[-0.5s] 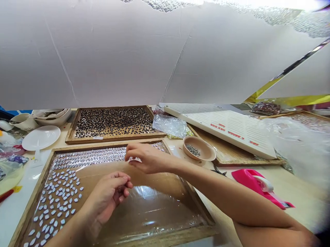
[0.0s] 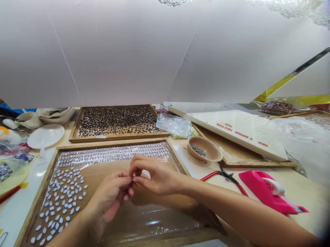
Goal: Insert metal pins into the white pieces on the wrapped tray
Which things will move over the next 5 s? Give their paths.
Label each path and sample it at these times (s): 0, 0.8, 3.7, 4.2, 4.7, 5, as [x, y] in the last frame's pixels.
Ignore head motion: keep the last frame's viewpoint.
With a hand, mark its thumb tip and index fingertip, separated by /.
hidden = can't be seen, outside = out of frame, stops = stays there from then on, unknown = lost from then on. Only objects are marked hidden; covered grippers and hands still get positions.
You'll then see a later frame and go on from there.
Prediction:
left hand: [135, 178]/[134, 180] [131, 186]/[133, 174] [129, 172]/[132, 170] [129, 176]/[132, 170] [127, 186]/[130, 168] [128, 181]/[130, 168]
right hand: [137, 179]/[132, 179] [144, 148]/[143, 150] unknown

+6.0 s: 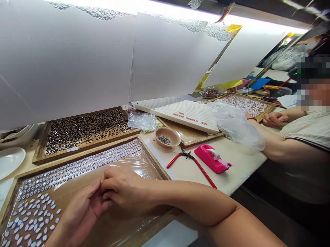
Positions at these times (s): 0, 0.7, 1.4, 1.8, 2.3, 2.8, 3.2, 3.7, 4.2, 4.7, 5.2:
left hand: [104, 182]/[111, 179] [106, 183]/[114, 180] [110, 185]/[112, 187] [108, 185]/[110, 190] [109, 187]/[110, 192] [110, 186]/[111, 191] [110, 187]/[111, 191] [111, 188]/[112, 191] [107, 195]/[108, 184] [104, 206]/[108, 182] [105, 190]/[108, 183]
right hand: [104, 195]/[103, 196] [104, 200]/[105, 198] [111, 186]/[108, 185] [111, 185]/[107, 185] [112, 186]/[108, 186] [113, 187]/[108, 187] [113, 186]/[109, 187] [113, 186]/[110, 188] [117, 167]/[116, 169] [119, 146]/[117, 148] [113, 149]/[114, 152]

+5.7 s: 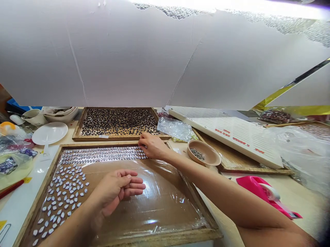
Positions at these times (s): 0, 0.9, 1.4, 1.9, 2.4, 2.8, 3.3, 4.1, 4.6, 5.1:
left hand: [134, 177]/[136, 173] [121, 161]/[136, 170] [123, 164]/[136, 173] [133, 184]/[134, 174] [135, 178]/[135, 173] [132, 175]/[135, 171] [129, 172]/[137, 171] [137, 176]/[136, 182] [147, 183]/[144, 188] [137, 208]/[139, 216]
right hand: [141, 145]/[141, 148] [139, 158]/[134, 159] [132, 180]/[129, 183] [145, 149]/[142, 151] [142, 149]/[140, 152] [144, 150]/[139, 151] [133, 180]/[129, 179] [138, 173]/[134, 177] [145, 183]/[146, 186] [153, 175]/[154, 179]

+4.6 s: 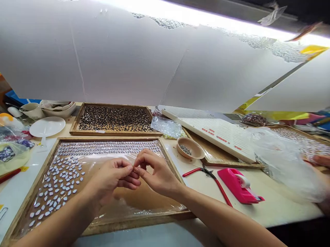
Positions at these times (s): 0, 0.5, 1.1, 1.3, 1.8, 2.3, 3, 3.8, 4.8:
left hand: [138, 167]/[135, 172] [128, 189]/[130, 196] [132, 182]/[131, 190] [130, 177]/[129, 184] [129, 174]/[128, 183] [130, 175]/[129, 183] [130, 172]/[127, 184] [133, 201]/[138, 206] [134, 208]/[140, 213]
right hand: [136, 167]/[137, 170] [144, 162]/[144, 165] [140, 145]/[138, 146] [136, 145]/[135, 148] [135, 146]/[135, 149] [137, 147]/[135, 149] [130, 173]/[127, 175] [141, 147]/[139, 149] [138, 148]/[134, 148]

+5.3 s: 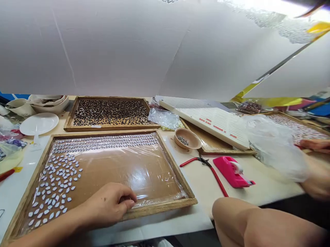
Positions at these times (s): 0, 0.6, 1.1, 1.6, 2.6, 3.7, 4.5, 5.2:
bunch of small metal pins: hidden hidden hidden hidden hidden [186, 135] [161, 141] hidden
left hand: [133, 202]/[139, 206] [134, 204]/[138, 209] [133, 205]/[138, 209] [134, 204]/[137, 210] [132, 203]/[138, 209] [133, 198]/[135, 207] [119, 165]/[126, 171] [104, 155]/[116, 153]

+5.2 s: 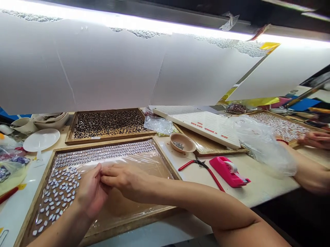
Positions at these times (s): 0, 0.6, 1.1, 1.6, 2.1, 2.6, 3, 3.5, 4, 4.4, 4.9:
bunch of small metal pins: hidden hidden hidden [121, 180] [121, 181] [121, 182] [117, 182] [116, 178] [118, 180] [120, 182] [120, 187]
left hand: [105, 165]/[116, 162] [113, 165]/[121, 159] [120, 167]/[122, 164] [127, 170]/[126, 169] [128, 169]/[126, 174] [125, 170]/[125, 170] [123, 170]/[121, 170] [121, 167]/[119, 167] [124, 167]/[122, 168] [128, 171]/[128, 172] [127, 180]/[132, 177]
right hand: [111, 182]/[106, 188] [117, 180]/[115, 184] [119, 187]/[118, 188] [123, 173]/[122, 172] [125, 173]/[113, 166] unknown

